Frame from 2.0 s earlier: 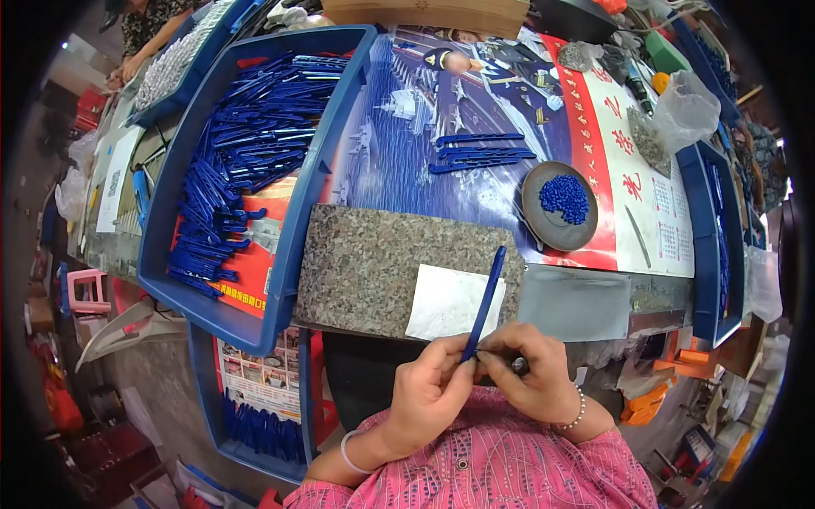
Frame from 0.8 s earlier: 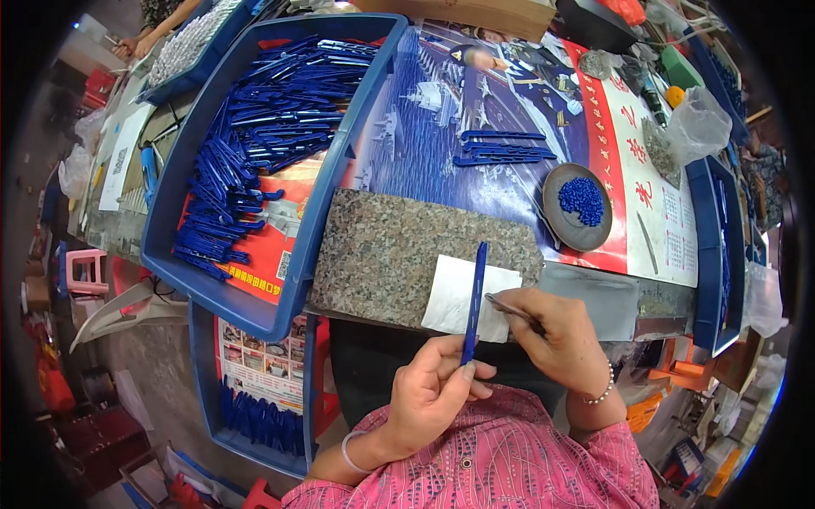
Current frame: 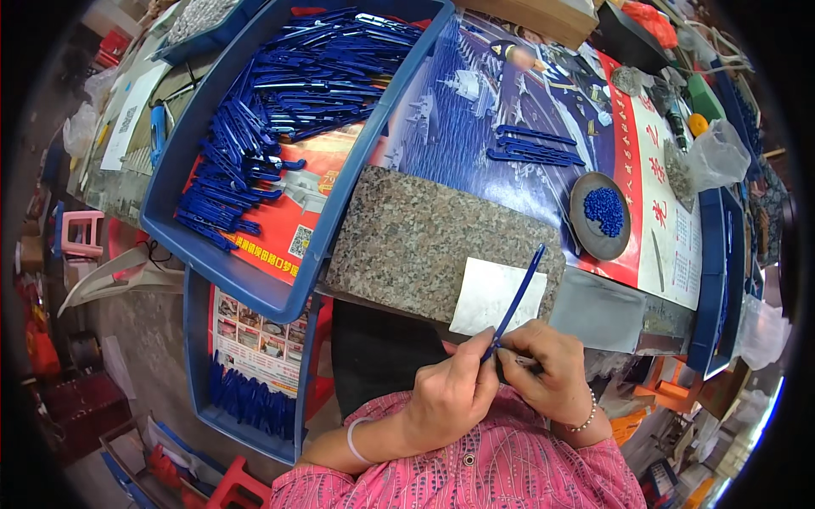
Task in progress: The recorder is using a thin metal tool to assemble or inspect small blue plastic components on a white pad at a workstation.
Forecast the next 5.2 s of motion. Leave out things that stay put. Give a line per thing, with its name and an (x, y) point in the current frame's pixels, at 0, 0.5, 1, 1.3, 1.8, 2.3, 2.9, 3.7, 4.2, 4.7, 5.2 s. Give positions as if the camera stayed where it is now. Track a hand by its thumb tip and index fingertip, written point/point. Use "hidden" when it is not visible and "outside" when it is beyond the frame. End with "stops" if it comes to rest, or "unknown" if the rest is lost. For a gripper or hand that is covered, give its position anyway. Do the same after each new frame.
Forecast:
blue plastic eyeglass temple arm: (516, 303) (520, 312) (529, 317) (531, 321) (523, 307) (503, 300) (507, 298) (507, 295) (502, 299) (507, 313) (522, 331)
dark-handled screwdriver: (525, 361) (539, 346) (555, 351) (571, 342) (588, 306) (577, 378) (574, 344) (576, 348) (553, 369) (590, 350) (558, 359)
left hand: (488, 360)/(486, 328) (495, 374)/(496, 343) (493, 373)/(497, 345) (494, 376)/(497, 346) (499, 366)/(514, 361) (491, 351)/(503, 353) (491, 351)/(503, 355) (497, 348)/(507, 353) (493, 347)/(501, 354) (500, 371)/(497, 366) (517, 391)/(505, 391)
right hand: (506, 363)/(506, 344) (512, 363)/(514, 361) (526, 356)/(517, 354) (530, 354)/(526, 339) (557, 299)/(545, 296) (573, 379)/(531, 345) (552, 338)/(526, 335) (546, 343)/(527, 335) (497, 359)/(495, 338) (573, 346)/(556, 331) (528, 369)/(526, 326)

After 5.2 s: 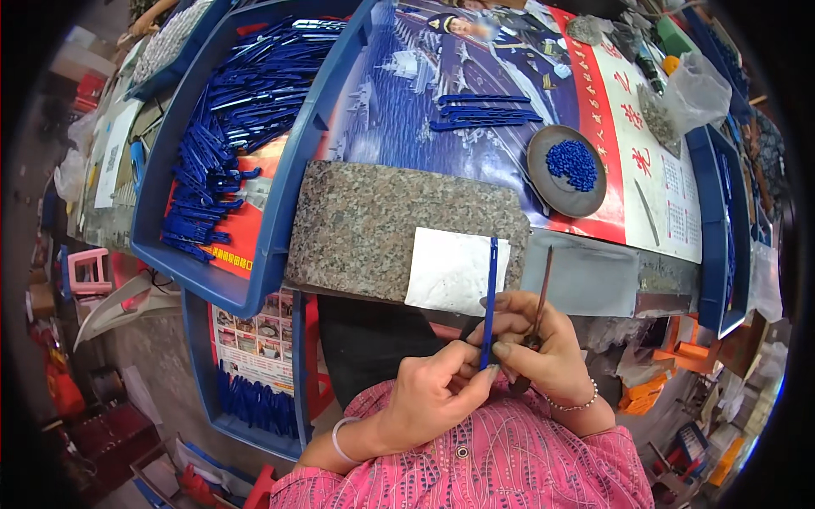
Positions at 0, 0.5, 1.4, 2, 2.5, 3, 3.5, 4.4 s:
blue plastic eyeglass temple arm: (490, 304) (491, 309) (503, 318) (494, 314) (498, 318) (525, 327) (519, 328) (514, 328)
dark-handled screwdriver: (535, 331) (534, 331) (538, 321) (519, 337) (514, 331) (561, 318) (557, 317) (547, 315)
left hand: (493, 369)/(479, 369) (494, 370)/(481, 371) (474, 348)/(499, 348) (469, 343)/(493, 338) (474, 343)/(489, 344) (491, 348)/(508, 365) stops
right hand: (500, 344)/(495, 298) (500, 352)/(494, 301) (502, 337)/(501, 317) (492, 359)/(475, 329) (491, 363)/(477, 335) (539, 319)/(520, 314) (528, 324)/(514, 327) (518, 321)/(507, 321)

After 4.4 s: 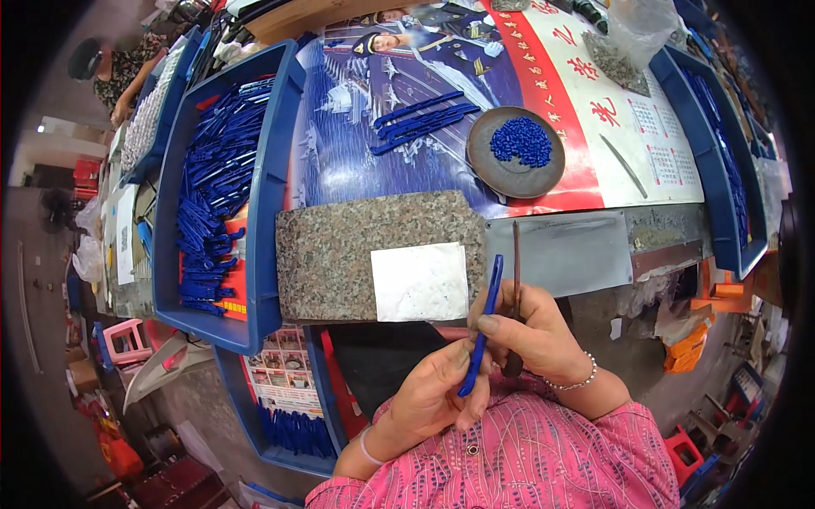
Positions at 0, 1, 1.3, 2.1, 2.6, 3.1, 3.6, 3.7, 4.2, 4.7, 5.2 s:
blue plastic eyeglass temple arm: (484, 326) (480, 328) (433, 366) (449, 385) (461, 393) (454, 388) (443, 375) (434, 364) (438, 336) (433, 328) (443, 329)
dark-handled screwdriver: (516, 307) (540, 314) (553, 334) (499, 338) (501, 353) (505, 342) (515, 330) (521, 315) (483, 312) (450, 347) (556, 392)
left hand: (460, 351)/(490, 366) (432, 333)/(466, 308) (416, 349)/(451, 351) (443, 354)/(476, 359) (460, 371)/(473, 377) (447, 357)/(474, 373) (437, 350)/(466, 358) (427, 346)/(460, 347) (441, 341)/(448, 332) (437, 331)/(454, 336) (437, 334)/(455, 342)
right hand: (482, 319)/(477, 320) (504, 335)/(509, 317) (514, 361)/(502, 339) (469, 365)/(456, 349) (475, 376)/(467, 365) (477, 360)/(462, 355) (481, 336)/(462, 320) (489, 314)/(466, 302) (449, 308)/(459, 291) (438, 347)/(435, 319) (480, 352)/(475, 332)

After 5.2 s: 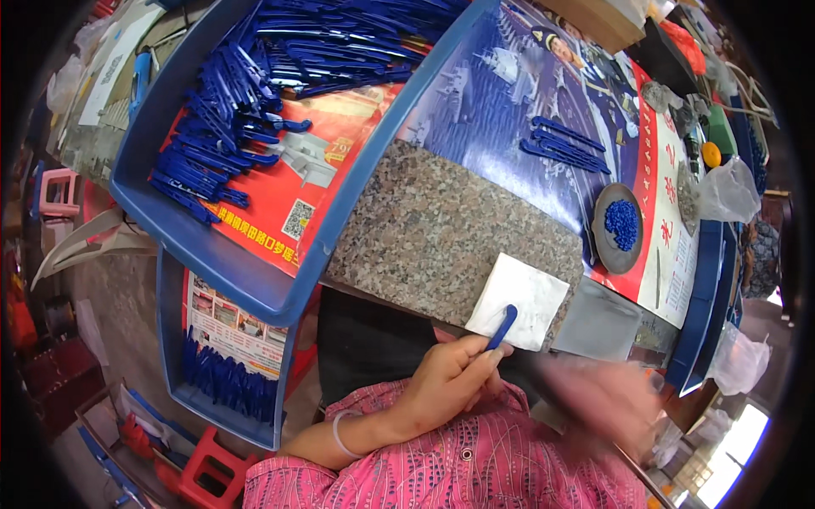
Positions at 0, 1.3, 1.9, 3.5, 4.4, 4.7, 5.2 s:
blue plastic eyeglass temple arm: (490, 346) (501, 379) (505, 390) (505, 390) (515, 385) (517, 380) (511, 378)
dark-handled screwdriver: (596, 426) (568, 354) (563, 356) (645, 263) (628, 251) stops
thin flat metal tool: (658, 279) (658, 279) (658, 279) hidden (665, 263) (661, 323) (601, 349)
left hand: (486, 351)/(494, 362) (499, 385)/(508, 362) (508, 390)/(512, 380) (510, 369)/(522, 373) (519, 362)/(539, 363) (521, 356)/(538, 358) (514, 349)/(533, 360)
right hand: (534, 381)/(530, 361) (537, 353)/(526, 341) (535, 362)/(526, 355) (639, 268)/(653, 244) (660, 279)/(666, 259) (661, 315)/(657, 300) (587, 357)/(583, 343)

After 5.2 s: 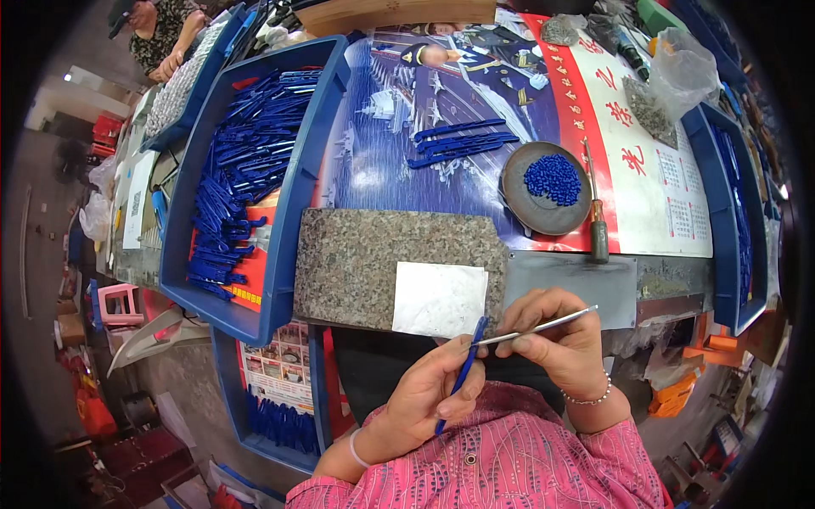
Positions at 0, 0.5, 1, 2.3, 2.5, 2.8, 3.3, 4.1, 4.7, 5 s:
blue plastic eyeglass temple arm: (462, 373) (461, 367) (455, 367) (454, 361) (454, 362) (456, 361) (453, 360) (455, 360) (458, 381) (458, 395)
thin flat metal tool: (535, 327) (537, 315) (534, 311) (528, 304) (527, 303) (528, 305) (523, 298) (521, 323) (568, 326) (548, 347)
left hand: (461, 344)/(484, 353) (458, 340)/(479, 348) (453, 340)/(476, 354) (453, 335)/(474, 350) (453, 336)/(473, 350) (455, 336)/(477, 349) (451, 335)/(474, 346) (447, 334)/(469, 349) (456, 353)/(485, 352) (458, 369)/(482, 374)
right hand: (520, 340)/(524, 325) (514, 324)/(525, 313) (507, 323)/(514, 311) unknown

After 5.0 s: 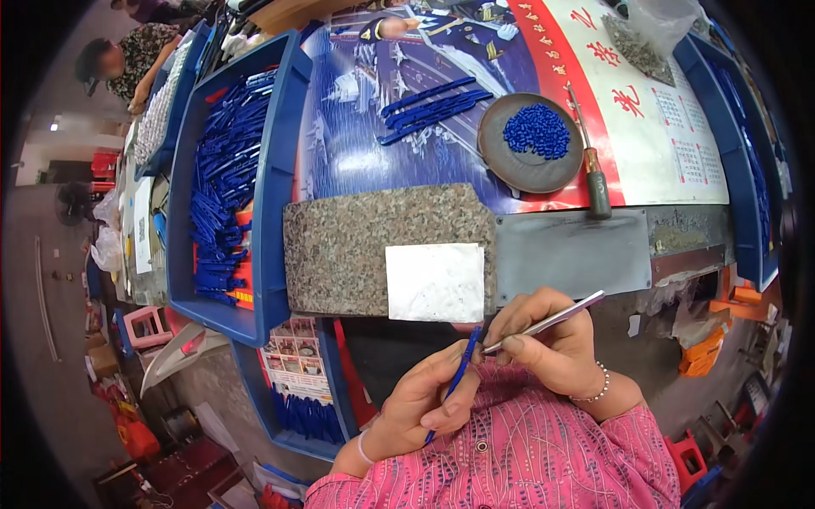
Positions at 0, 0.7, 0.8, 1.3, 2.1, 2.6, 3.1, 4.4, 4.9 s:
blue plastic eyeglass temple arm: (455, 380) (448, 385) (449, 384) (468, 363) (461, 358) (458, 351) (444, 336) (456, 319) (454, 321)
dark-handled screwdriver: (590, 154) (590, 154) (590, 154) (590, 154) (590, 154) (590, 154) (590, 154) (472, 223) (427, 346)
thin flat metal tool: (544, 323) (520, 341) (523, 340) (539, 331) (672, 180) (632, 168) stops
left hand: (453, 352)/(478, 356) (445, 357)/(475, 354) (447, 356)/(474, 354) (470, 372)/(477, 358) (463, 364)/(466, 355) (459, 359)/(466, 337) (446, 345)/(444, 330) (455, 329)/(474, 324) (455, 332)/(473, 335)
right hand: (508, 342)/(515, 330) (478, 361)/(488, 349) (478, 360)/(489, 349) (502, 354)/(513, 344) (660, 189)/(670, 156) (639, 194)/(640, 157) (631, 174)/(633, 147) (484, 260)/(471, 244) (417, 335)/(434, 320)

